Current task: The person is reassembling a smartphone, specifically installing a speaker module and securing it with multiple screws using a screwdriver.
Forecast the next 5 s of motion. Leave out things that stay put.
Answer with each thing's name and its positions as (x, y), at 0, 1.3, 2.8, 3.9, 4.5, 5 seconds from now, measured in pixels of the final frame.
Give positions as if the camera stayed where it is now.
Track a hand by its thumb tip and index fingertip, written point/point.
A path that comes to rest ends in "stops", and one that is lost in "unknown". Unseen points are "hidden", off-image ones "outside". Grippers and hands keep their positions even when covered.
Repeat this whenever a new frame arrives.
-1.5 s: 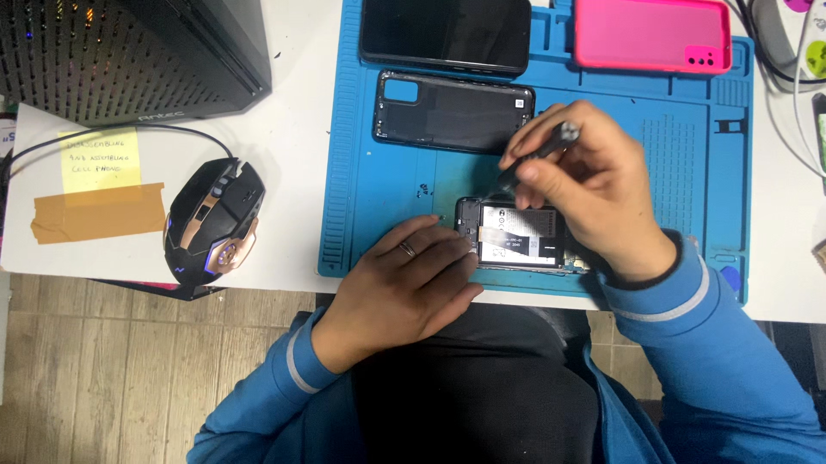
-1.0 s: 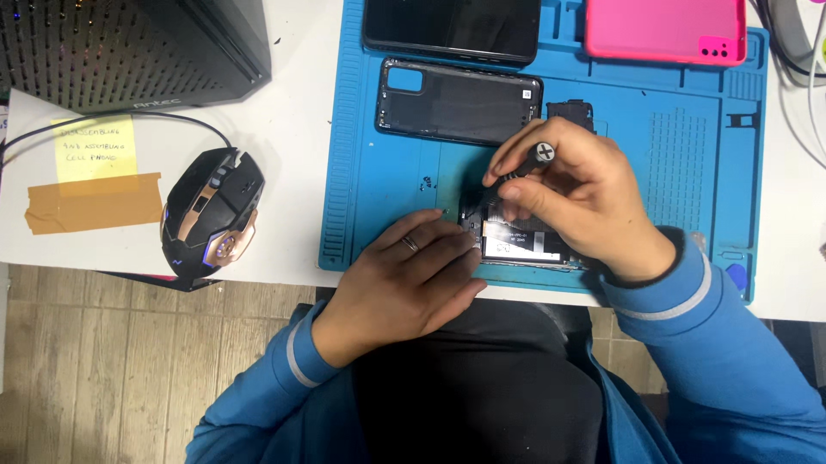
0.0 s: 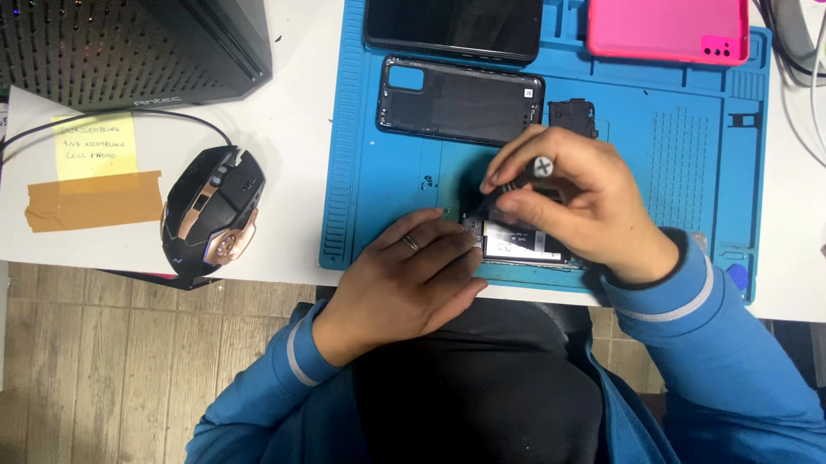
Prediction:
black precision screwdriver: (512, 186) (510, 191) (505, 193) (534, 169) (530, 172) (524, 191)
right hand: (500, 196)/(502, 180) (502, 204)/(511, 185) (505, 203)/(490, 177) (518, 183)/(537, 170) (514, 185)/(530, 172) (518, 200)/(531, 192)

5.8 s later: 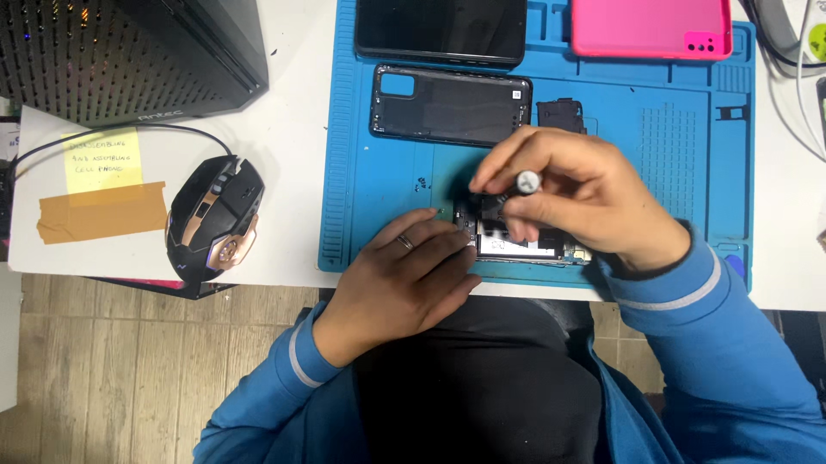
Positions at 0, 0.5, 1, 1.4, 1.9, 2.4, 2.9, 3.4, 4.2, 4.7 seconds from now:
black precision screwdriver: (507, 195) (506, 191) (508, 197) (507, 186) (519, 187) (522, 179) (514, 183) (513, 183) (579, 188) (626, 235)
left hand: (480, 275)/(470, 256) (479, 277)/(470, 259) (479, 278)/(473, 256) (479, 278)/(473, 256) (479, 279)/(472, 254) (479, 280)/(473, 260) (479, 277)/(471, 254) (479, 279)/(471, 257) (476, 279)/(470, 258) (407, 197)/(408, 192)
right hand: (508, 199)/(489, 189) (500, 204)/(527, 188) (502, 215)/(500, 197) (507, 192)/(483, 190) (501, 202)/(504, 195) (500, 201)/(516, 182) (496, 201)/(502, 189) (500, 197)/(501, 187) (534, 210)/(560, 185) (611, 232)/(641, 229)

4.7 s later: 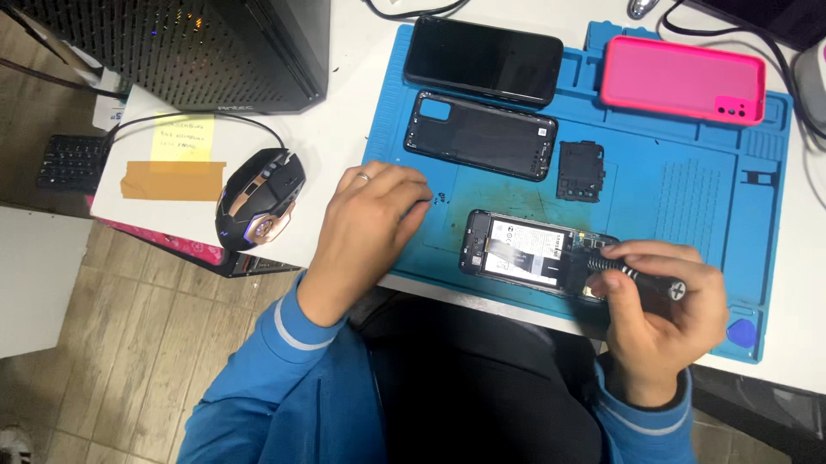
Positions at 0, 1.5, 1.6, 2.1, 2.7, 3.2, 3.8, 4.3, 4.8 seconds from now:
black precision screwdriver: (619, 269) (618, 273) (617, 272) (620, 274) (619, 273) (620, 272) (620, 270) (611, 259) (514, 209)
left hand: (423, 205)/(424, 200) (427, 202)/(426, 204) (424, 202)/(422, 204) (459, 240)/(463, 241) (470, 244)/(471, 245) (471, 250)/(472, 245) (464, 250)/(471, 251) (459, 253)/(461, 248) (455, 279)/(448, 263)
right hand: (605, 264)/(635, 266) (608, 271)/(637, 270) (605, 268)/(635, 269) (607, 267)/(638, 270) (604, 266)/(635, 268) (603, 265)/(634, 269) (602, 266)/(635, 268) (608, 265)/(636, 251) (507, 219)/(517, 201)

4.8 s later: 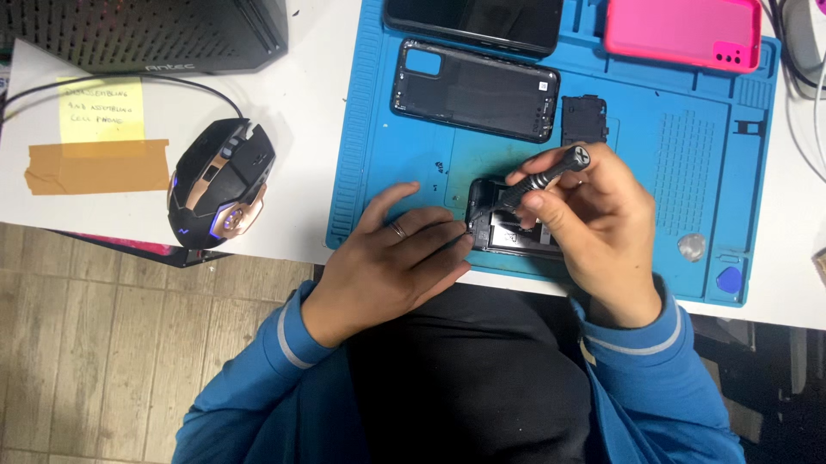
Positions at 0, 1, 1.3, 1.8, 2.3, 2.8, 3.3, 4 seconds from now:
black precision screwdriver: (536, 182) (529, 189) (527, 194) (513, 209) (514, 204) (509, 214) (521, 211) (526, 207)
right hand: (528, 193)/(537, 172) (523, 200)/(537, 179) (518, 203)/(532, 182) (513, 209)/(524, 209) (509, 211)/(537, 195) (521, 211)/(499, 202) (508, 218)/(533, 206) (513, 211)/(537, 202)

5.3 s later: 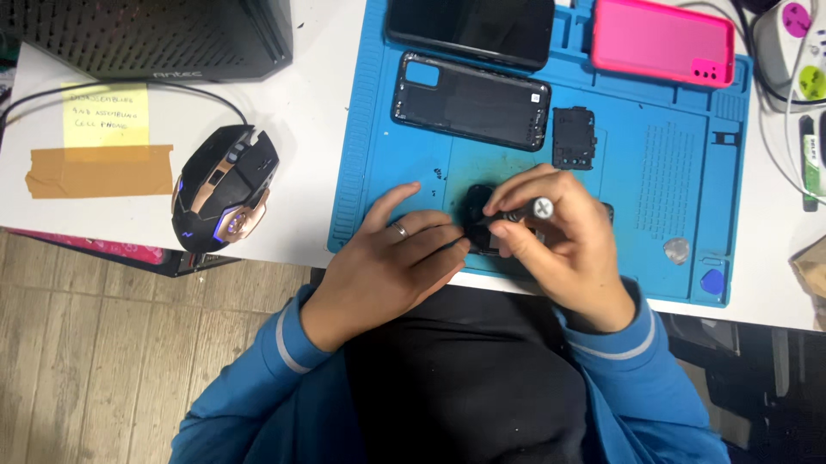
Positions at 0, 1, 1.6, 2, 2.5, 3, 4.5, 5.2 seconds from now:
black precision screwdriver: (515, 217) (500, 218) (515, 217) (494, 246) (508, 244) hidden (495, 281) (688, 243)
left hand: (462, 258)/(462, 248) (462, 258)/(463, 255) (463, 261)/(466, 254) (469, 262)/(467, 257) (457, 261)/(467, 249) (393, 265)/(385, 238) (446, 276)/(462, 258) (433, 210)/(436, 209)
right hand: (492, 224)/(508, 211) (506, 222)/(488, 210) (486, 229)/(513, 216) (479, 243)/(487, 229) (505, 241)/(495, 212) (540, 218)/(499, 195) (478, 282)/(473, 259) (710, 248)/(719, 239)

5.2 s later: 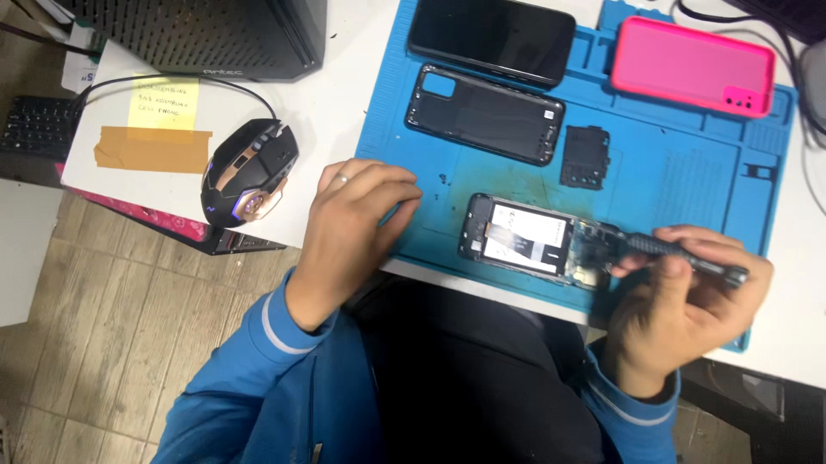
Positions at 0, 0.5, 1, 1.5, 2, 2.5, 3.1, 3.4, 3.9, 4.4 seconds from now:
black precision screwdriver: (658, 247) (637, 251) (630, 248) (628, 254) (631, 254) (631, 253) (555, 233) (524, 213) (520, 213) (508, 208)
left hand: (416, 199)/(416, 196) (429, 198)/(420, 200) (432, 197)/(436, 199) (468, 229)/(469, 225) (463, 229)/(465, 235) (467, 229)/(468, 234) (453, 260)/(452, 238) (449, 259)/(445, 234) (446, 256)/(439, 237) (443, 255)/(441, 238)
right hand: (676, 252)/(693, 247) (646, 249)/(665, 250) (638, 246)/(658, 250) (630, 248)/(650, 252) (628, 247)/(650, 251) (628, 248)/(650, 249) (557, 229)/(568, 222) (512, 212)/(524, 208) (510, 211)/(524, 207) (497, 211)/(508, 202)

